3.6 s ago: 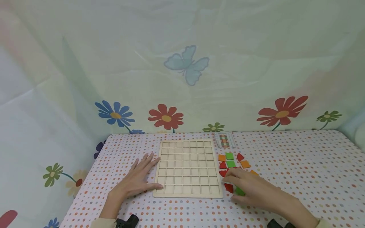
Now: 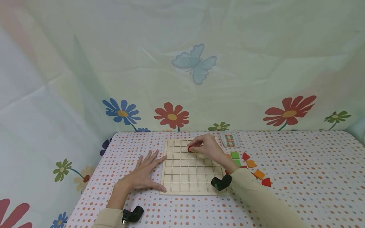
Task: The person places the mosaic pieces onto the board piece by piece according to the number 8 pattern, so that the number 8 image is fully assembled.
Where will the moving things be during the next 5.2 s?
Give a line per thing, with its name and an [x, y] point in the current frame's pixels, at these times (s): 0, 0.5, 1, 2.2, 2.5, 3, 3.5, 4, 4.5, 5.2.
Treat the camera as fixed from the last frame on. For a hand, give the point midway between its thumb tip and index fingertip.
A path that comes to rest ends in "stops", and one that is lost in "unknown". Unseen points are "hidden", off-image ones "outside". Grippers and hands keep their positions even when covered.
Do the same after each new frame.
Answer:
right hand: [197, 149] [191, 146] [191, 146] [197, 151] [212, 163] [251, 187] [260, 190] [261, 188] [262, 189] [261, 186]

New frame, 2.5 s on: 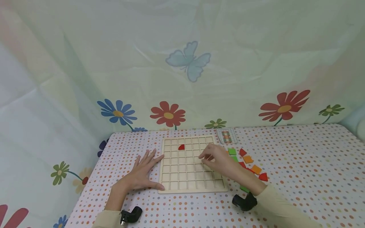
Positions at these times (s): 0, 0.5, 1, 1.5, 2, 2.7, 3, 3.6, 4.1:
orange square tile: [255, 183] [255, 183] [255, 184] [254, 183] [255, 183] [255, 180] [235, 166] [199, 147] [189, 146]
right hand: [209, 161] [248, 183] [258, 185] [258, 184] [259, 184] [258, 181] [240, 167] [206, 147] [195, 144]

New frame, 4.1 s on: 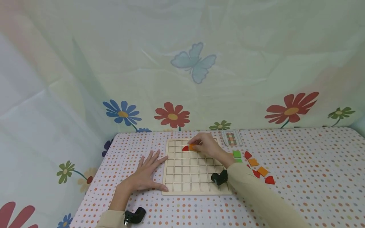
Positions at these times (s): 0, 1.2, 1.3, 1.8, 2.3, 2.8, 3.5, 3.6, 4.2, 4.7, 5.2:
red quarter-circle tile: [270, 181] [270, 181] [270, 181] [270, 181] [270, 181] [269, 180] [269, 179] [268, 179] [271, 179] [272, 177] [256, 164]
right hand: [199, 146] [199, 146] [199, 145] [199, 146] [205, 148] [241, 174] [274, 181] [275, 181] [277, 180] [276, 179] [263, 167]

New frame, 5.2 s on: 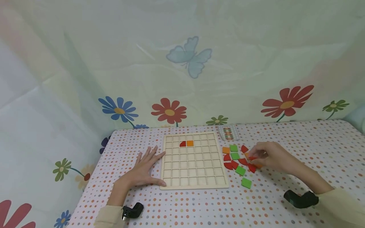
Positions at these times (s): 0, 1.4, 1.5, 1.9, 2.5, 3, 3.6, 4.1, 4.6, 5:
red quarter-circle tile: [252, 158] [198, 142] stops
right hand: [259, 161] [204, 140] [204, 140] [203, 140] [203, 141] [205, 142] [236, 175] [249, 185] stops

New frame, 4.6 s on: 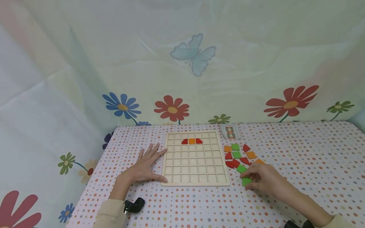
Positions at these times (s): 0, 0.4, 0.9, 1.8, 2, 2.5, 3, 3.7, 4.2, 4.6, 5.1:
green square tile: [247, 181] [247, 181] [236, 170] [190, 147] [187, 146] stops
right hand: [251, 183] [251, 183] [241, 172] [197, 145] [193, 145] [191, 145] [191, 145] [205, 149] [238, 167] [246, 170] [247, 171]

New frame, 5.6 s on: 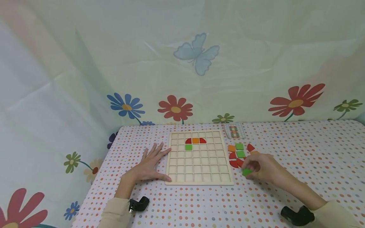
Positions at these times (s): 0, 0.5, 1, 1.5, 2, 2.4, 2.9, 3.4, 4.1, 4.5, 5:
green square tile: [247, 172] [224, 155] [204, 146] stops
right hand: [252, 174] [230, 157] [211, 146] [209, 145] [209, 145] [209, 145] [214, 145] [243, 158] [270, 165] stops

